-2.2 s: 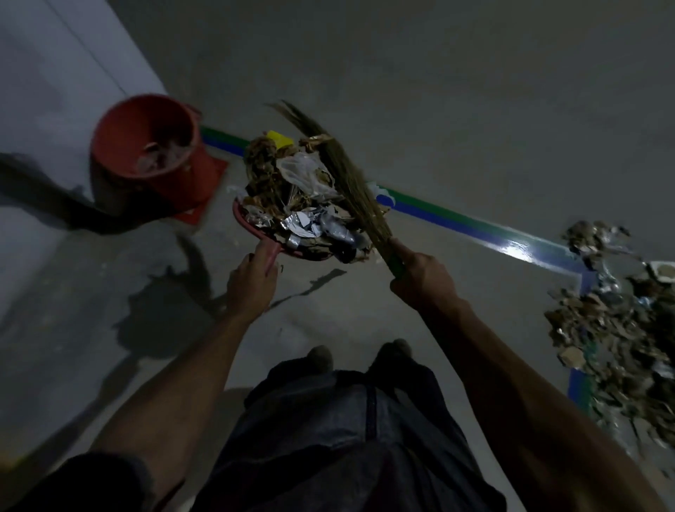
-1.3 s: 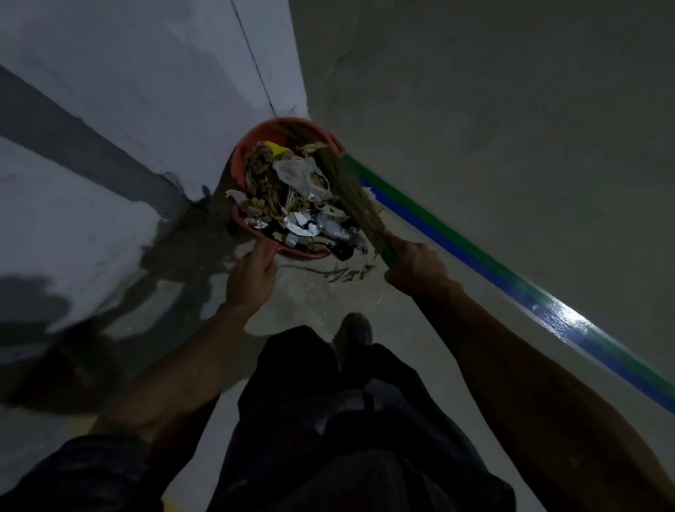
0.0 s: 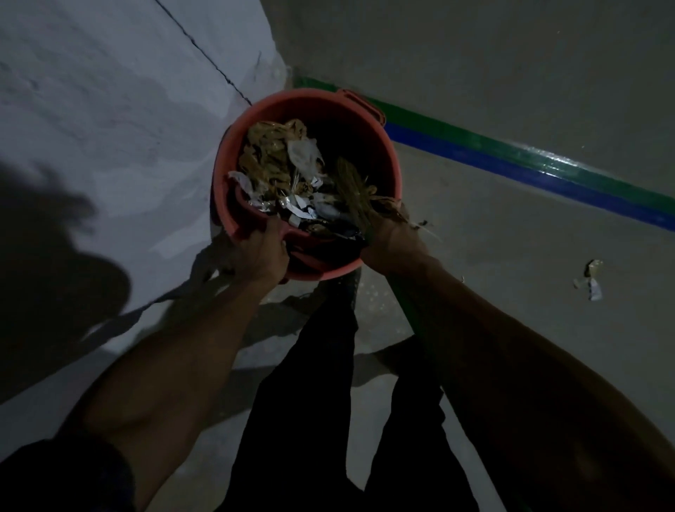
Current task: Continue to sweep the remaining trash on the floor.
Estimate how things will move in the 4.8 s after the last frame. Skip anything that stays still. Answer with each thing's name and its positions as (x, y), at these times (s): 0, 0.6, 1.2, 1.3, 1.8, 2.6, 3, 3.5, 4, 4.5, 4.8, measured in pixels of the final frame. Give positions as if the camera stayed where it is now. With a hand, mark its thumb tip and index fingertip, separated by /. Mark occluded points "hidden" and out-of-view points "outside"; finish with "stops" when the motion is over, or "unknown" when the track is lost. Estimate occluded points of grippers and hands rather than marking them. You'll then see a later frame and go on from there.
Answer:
pink plastic dustpan: (276, 220) (260, 214) (258, 203) (263, 203) (258, 203) (269, 418) (322, 500) (376, 440) (356, 344) (368, 317) (383, 315)
straw broom with green handle: (369, 222) (391, 226) (346, 255) (344, 254) (357, 265) outside outside outside (419, 368) (450, 351) (482, 376)
bunch of crumpled paper, foil and plastic scraps: (290, 177) (294, 179) (286, 173) (289, 177) (293, 173) (300, 194) stops
twisted brown paper strip: hidden (398, 216) (391, 230) (391, 230) (391, 230) (391, 230) (391, 230) (391, 230) (378, 241) (432, 240) (500, 279)
left hand: (284, 240)/(280, 221) (268, 237)/(263, 226) (277, 235)/(265, 214) (284, 235)/(271, 207) (266, 238)/(256, 233) (242, 473)/(224, 431) outside/(241, 509) (321, 475)/(319, 443) (325, 365)/(325, 343) (345, 332)/(340, 316) (355, 330)/(352, 314)
right hand: (363, 251)/(366, 219) (391, 261)/(391, 229) (352, 296)/(353, 270) (350, 296)/(351, 273) (360, 314)/(361, 283) outside outside outside (412, 397)/(419, 367) (436, 371)/(447, 357) (466, 393)/(482, 376)

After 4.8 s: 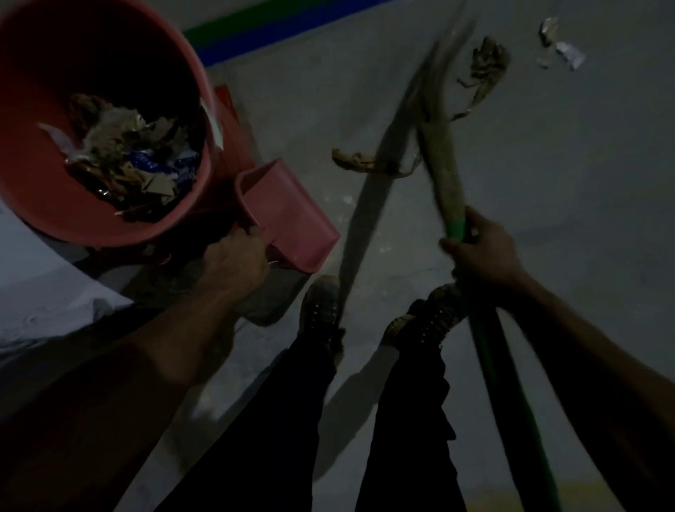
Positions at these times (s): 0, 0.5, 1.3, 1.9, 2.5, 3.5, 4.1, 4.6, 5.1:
pink plastic dustpan: (287, 216) (309, 211) (444, 143) (518, 70) (488, 23) (482, 23) (477, 4) (466, 9) (450, 3)
straw broom with green handle: (450, 206) (455, 221) (580, 169) outside (575, 82) (590, 78) (534, 53) (501, 69) (529, 45)
twisted brown paper strip: (448, 121) (462, 117) (519, 71) (569, 29) (555, 27) outside outside outside (475, 2)
small white paper scrap: (570, 55) (570, 55) (570, 55) (570, 55) (570, 55) (570, 55) (497, 40) (439, 29) (439, 22)
left hand: (261, 252)/(251, 238) (286, 245)/(273, 229) (410, 194)/(393, 180) (479, 115)/(459, 105) (450, 46)/(436, 40) (442, 41)/(430, 35) (439, 24)/(432, 17) (438, 34)/(426, 28) (416, 47)/(402, 42)
right hand: (444, 239)/(454, 208) (452, 255)/(456, 239) (581, 202)/(582, 182) (666, 146)/outside (556, 105)/(564, 95) (569, 102)/(601, 84) (526, 95)/(544, 65) (496, 113)/(512, 79) (518, 77)/(548, 43)

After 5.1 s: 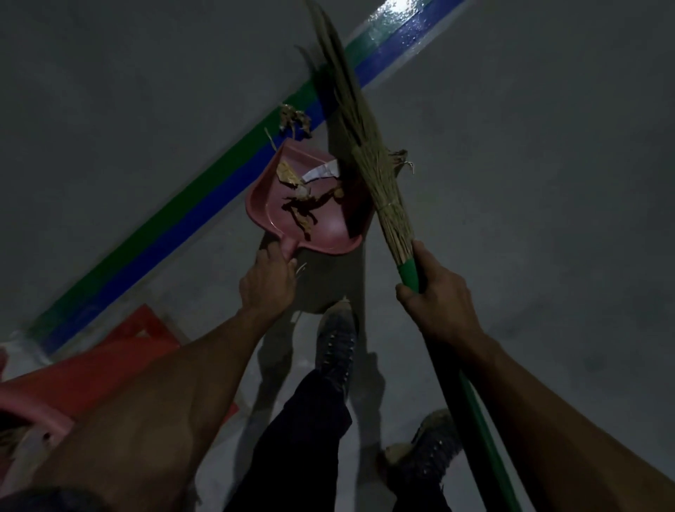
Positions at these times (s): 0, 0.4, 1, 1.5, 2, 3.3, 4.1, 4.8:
pink plastic dustpan: (309, 201) (268, 219) (276, 211) (317, 213) (304, 212) (286, 216) (244, 301) hidden
straw broom with green handle: (399, 243) (344, 186) (356, 256) (459, 260) (401, 274) (375, 262) (378, 423) hidden
twisted brown paper strip: (332, 194) (304, 198) (350, 174) (357, 184) (323, 183) (307, 224) (245, 321) hidden
small white paper scrap: (321, 171) (279, 193) (311, 192) (336, 191) (313, 191) (298, 234) hidden hidden
left hand: (292, 259)/(279, 252) (259, 272)/(247, 275) (263, 259)/(249, 249) (284, 251)/(272, 238) (285, 259)/(272, 246) (268, 266)/(256, 254) (232, 398)/(209, 368) outside
right hand: (400, 283)/(418, 233) (355, 223)/(351, 179) (364, 299)/(371, 248) (450, 302)/(472, 261) (404, 315)/(418, 269) (386, 300)/(388, 255) (413, 501)/(405, 410) unknown

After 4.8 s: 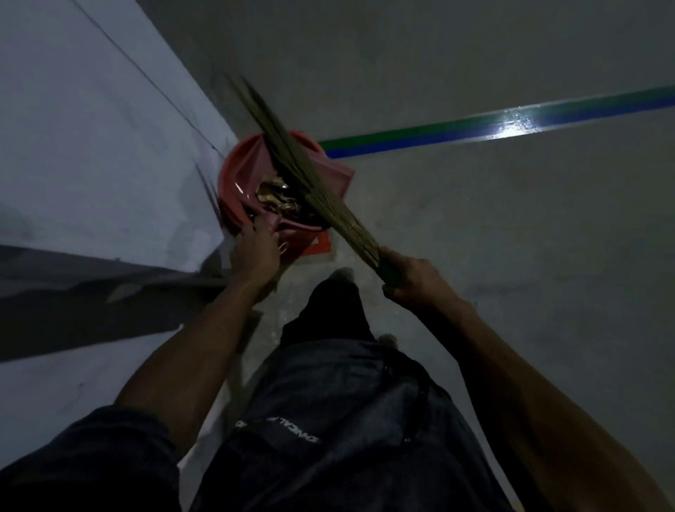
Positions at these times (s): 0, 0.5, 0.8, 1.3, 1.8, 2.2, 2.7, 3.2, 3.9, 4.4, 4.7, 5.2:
pink plastic dustpan: (285, 185) (225, 158) (223, 151) (233, 147) (343, 143) (536, 162) outside outside outside outside outside outside
straw broom with green handle: (364, 245) (305, 198) (313, 191) (325, 194) (470, 237) (642, 313) outside outside outside outside outside outside
twisted brown paper strip: (278, 195) (244, 172) (264, 153) hidden hidden hidden hidden hidden hidden hidden hidden hidden
left hand: (273, 233)/(263, 225) (219, 190)/(216, 193) (219, 169)/(211, 171) (217, 183)/(214, 185) (298, 198)/(286, 185) (463, 211)/(449, 197) outside/(664, 157) outside outside outside outside outside
right hand: (386, 286)/(379, 244) (317, 235)/(317, 203) (321, 226)/(323, 196) (330, 228)/(334, 201) (457, 271)/(491, 237) (608, 348)/(663, 317) outside outside outside outside outside outside

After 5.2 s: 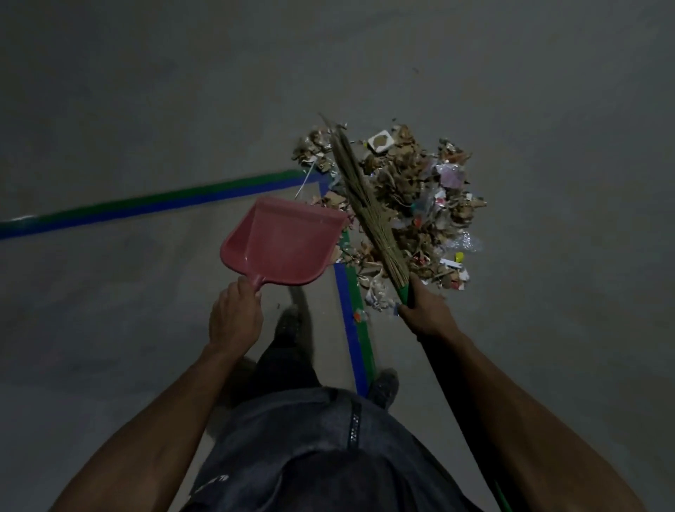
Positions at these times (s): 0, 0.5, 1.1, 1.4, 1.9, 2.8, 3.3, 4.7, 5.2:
pink plastic dustpan: (285, 242) (238, 198) (251, 237) (261, 236) (264, 225) (270, 213) (295, 200) (336, 179) (345, 175)
straw broom with green handle: (397, 269) (326, 228) (311, 268) (333, 247) (326, 277) (350, 232) (370, 196) (413, 183) (391, 190)
left hand: (253, 296)/(244, 287) (217, 243)/(218, 220) (239, 265)/(236, 255) (247, 263)/(247, 251) (245, 255)/(249, 239) (255, 238)/(255, 224) (278, 215)/(280, 204) (320, 186)/(325, 181) (331, 183)/(336, 178)
right hand: (398, 305)/(403, 278) (326, 253)/(336, 231) (313, 285)/(321, 277) (335, 261)/(339, 258) (327, 292)/(334, 284) (346, 247)/(356, 233) (364, 210)/(376, 197) (405, 195)/(414, 188) (385, 204)/(393, 193)

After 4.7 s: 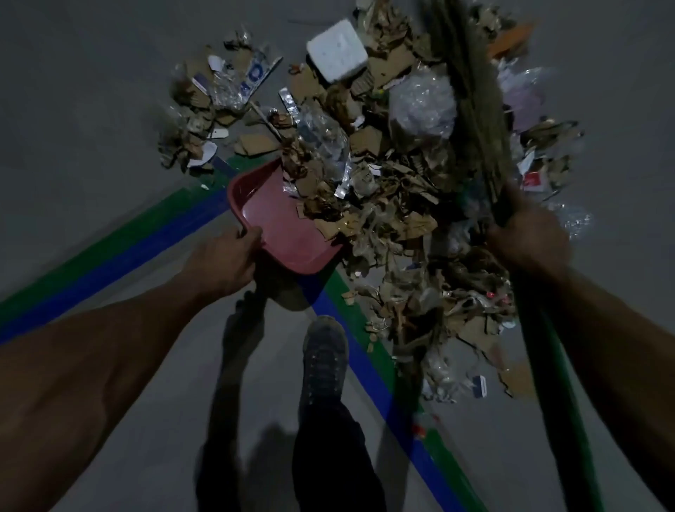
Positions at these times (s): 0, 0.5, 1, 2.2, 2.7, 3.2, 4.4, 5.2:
pink plastic dustpan: (287, 216) (306, 199) (280, 179) (291, 163) (292, 183) (251, 241) hidden hidden
straw broom with green handle: (498, 179) (434, 208) (504, 140) (403, 163) (376, 211) (392, 321) hidden hidden
bunch of cardboard scraps and bubble wrap: (353, 158) (368, 142) (351, 129) (331, 126) (322, 150) (303, 199) hidden hidden
left hand: (258, 253)/(263, 231) (281, 237)/(286, 214) (251, 228)/(242, 215) (252, 205)/(255, 180) (271, 222)/(274, 184) (221, 321)/(224, 258) unknown
right hand: (485, 219)/(500, 191) (436, 252)/(440, 212) (501, 187)/(503, 159) (419, 213)/(411, 170) (385, 264)/(382, 216) (399, 403)/(403, 325) unknown

